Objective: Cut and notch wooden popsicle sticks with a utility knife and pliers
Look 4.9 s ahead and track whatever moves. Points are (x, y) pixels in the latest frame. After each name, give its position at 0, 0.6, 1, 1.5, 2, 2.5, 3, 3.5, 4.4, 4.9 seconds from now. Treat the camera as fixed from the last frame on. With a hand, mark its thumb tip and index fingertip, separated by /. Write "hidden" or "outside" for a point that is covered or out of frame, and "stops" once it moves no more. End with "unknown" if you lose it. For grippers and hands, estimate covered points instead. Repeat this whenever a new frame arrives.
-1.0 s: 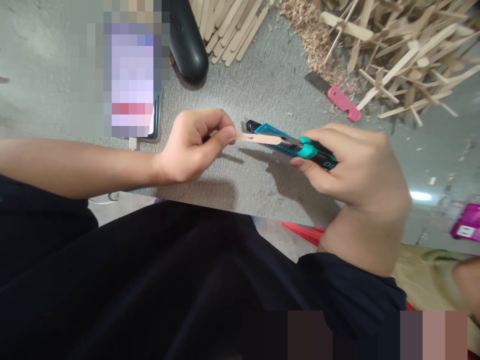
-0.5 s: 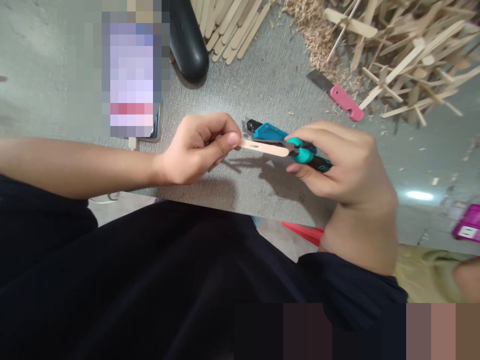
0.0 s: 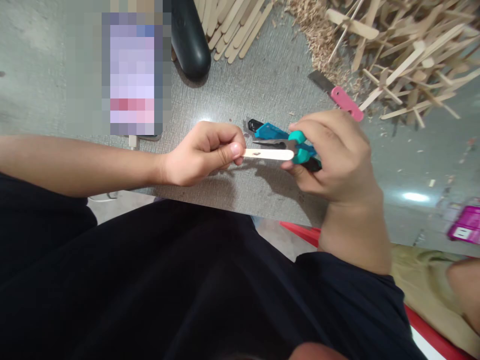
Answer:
notched wooden popsicle stick: (257, 154) (254, 166) (248, 161) (248, 153) (260, 148) (253, 126) (237, 130) (256, 162) (282, 153) (275, 180)
teal-handled needle-nose pliers: (300, 148) (292, 167) (293, 165) (297, 159) (304, 152) (297, 140) (272, 145) (291, 157) (294, 146) (295, 164)
left hand: (264, 152)/(234, 166) (243, 157)/(230, 167) (235, 150)/(227, 162) (239, 141)/(226, 157) (267, 153)/(234, 167) (260, 141)/(236, 155) (260, 152)/(237, 161) (252, 116)/(228, 135) (264, 149)/(231, 153) (260, 183)/(224, 168)
right hand: (274, 160)/(275, 132) (281, 186)/(262, 160) (276, 175)/(273, 168) (281, 166)/(284, 160) (277, 161)/(287, 152) (267, 156)/(285, 129) (250, 161)/(263, 137) (265, 173)/(270, 155) (274, 171)/(276, 148) (280, 185)/(272, 165)

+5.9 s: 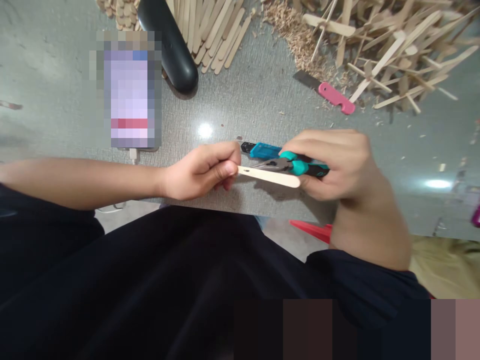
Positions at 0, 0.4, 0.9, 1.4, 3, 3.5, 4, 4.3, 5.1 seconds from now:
notched wooden popsicle stick: (264, 175) (241, 132) (232, 122) (235, 124) (237, 117) (228, 103) (236, 110) (241, 117) (252, 111)
teal-handled needle-nose pliers: (295, 163) (296, 135) (293, 118) (319, 100) hidden hidden (332, 92) stops
plain wooden popsicle stick: hidden hidden hidden hidden hidden hidden (253, 153) (255, 155) (254, 138)
left hand: (249, 181)/(226, 179) (242, 168)/(215, 181) (230, 152)/(214, 172) (225, 150)/(206, 165) (228, 121)/(209, 156) (228, 115)/(219, 132) (243, 123)/(220, 138) (244, 128)/(222, 147) (242, 124)/(230, 137)
right hand: (273, 180)/(277, 165) (266, 158)/(283, 133) (267, 138)/(285, 117) (290, 113)/(300, 95) (232, 45)/(220, 57) (236, 15)/(224, 32) (240, 146)/(232, 150) (235, 148)/(224, 147) (240, 146)/(229, 146)

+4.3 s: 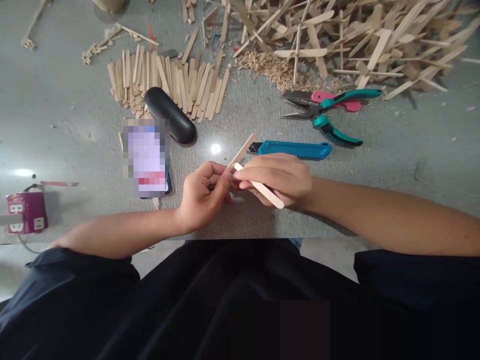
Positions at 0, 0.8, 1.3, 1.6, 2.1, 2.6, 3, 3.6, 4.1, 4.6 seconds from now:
notched wooden popsicle stick: (239, 156) (245, 153) (234, 179) (235, 151) (240, 163) (237, 155) (235, 155) (233, 154) (227, 148) (223, 145)
plain wooden popsicle stick: (259, 187) (252, 175) (250, 167) (240, 169) (245, 155) (240, 172) (237, 175) (241, 164) (253, 128) (259, 130)
blue utility knife: (291, 150) (291, 150) (291, 150) (291, 150) (291, 150) (291, 150) (291, 150) (291, 150) (268, 151) (266, 136)
left hand: (242, 168)/(229, 182) (239, 167)/(233, 175) (255, 203)/(231, 199) (250, 171)/(228, 180) (255, 185)/(232, 192) (250, 178)/(231, 186) (250, 177)/(232, 184) (248, 173)/(230, 182) (241, 168)/(226, 175) (243, 162)/(224, 171)
right hand: (240, 183)/(229, 184) (244, 181)/(233, 185) (249, 167)/(250, 174) (242, 169)/(246, 180) (236, 159)/(253, 176) (232, 171)/(251, 185) (228, 173)/(251, 188) (232, 163)/(253, 179) (249, 143)/(255, 134) (255, 150)/(249, 132)

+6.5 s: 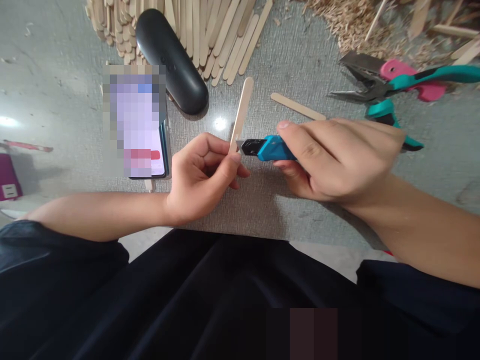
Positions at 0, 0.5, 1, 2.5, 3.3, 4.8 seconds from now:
notched wooden popsicle stick: (241, 117) (244, 120) (246, 123) (246, 119) (245, 119) (251, 120)
left hand: (261, 145)/(230, 160) (259, 148)/(231, 161) (259, 150)/(230, 161) (253, 155)/(232, 162) (252, 153)/(233, 161) (250, 151)/(233, 158)
right hand: (273, 169)/(268, 120) (281, 163)/(272, 115) (276, 159)/(266, 113) (280, 165)/(269, 120) (278, 163)/(264, 118) (287, 159)/(275, 115)

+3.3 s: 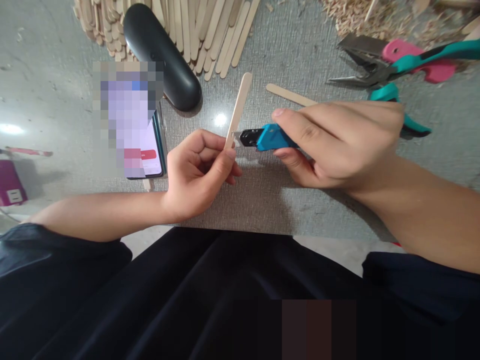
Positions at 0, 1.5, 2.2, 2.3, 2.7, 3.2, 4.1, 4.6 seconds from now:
notched wooden popsicle stick: (238, 113) (244, 114) (247, 118) (247, 118) (246, 117) (247, 118) (244, 115) (243, 115)
blue utility knife: (280, 138) (282, 137) (283, 134) (283, 134) (283, 132) (283, 128) (279, 134) (278, 133)
left hand: (246, 147)/(228, 157) (244, 145)/(229, 153) (241, 138)/(232, 146) (242, 139)/(232, 148) (239, 138)/(232, 148) (239, 139)/(230, 150) stops
right hand: (276, 156)/(260, 111) (284, 152)/(271, 107) (281, 150)/(265, 110) (278, 153)/(264, 111) (280, 150)/(263, 107) (281, 148)/(266, 103) (280, 151)/(264, 112) (280, 149)/(260, 112)

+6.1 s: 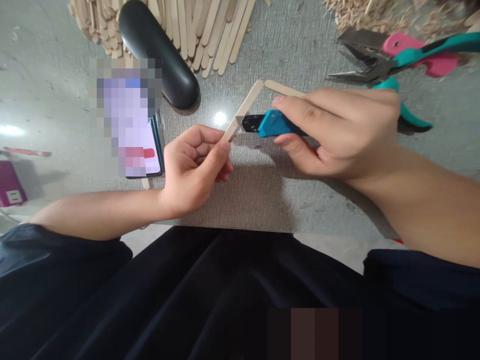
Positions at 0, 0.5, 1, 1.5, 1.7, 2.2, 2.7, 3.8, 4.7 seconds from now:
right hand: (281, 140)/(266, 104) (278, 145)/(260, 105) (276, 147)/(258, 110) (272, 147)/(259, 106) (273, 147)/(257, 105) (274, 147)/(261, 108) (274, 148)/(263, 103) (276, 147)/(265, 102) (276, 146)/(267, 108)

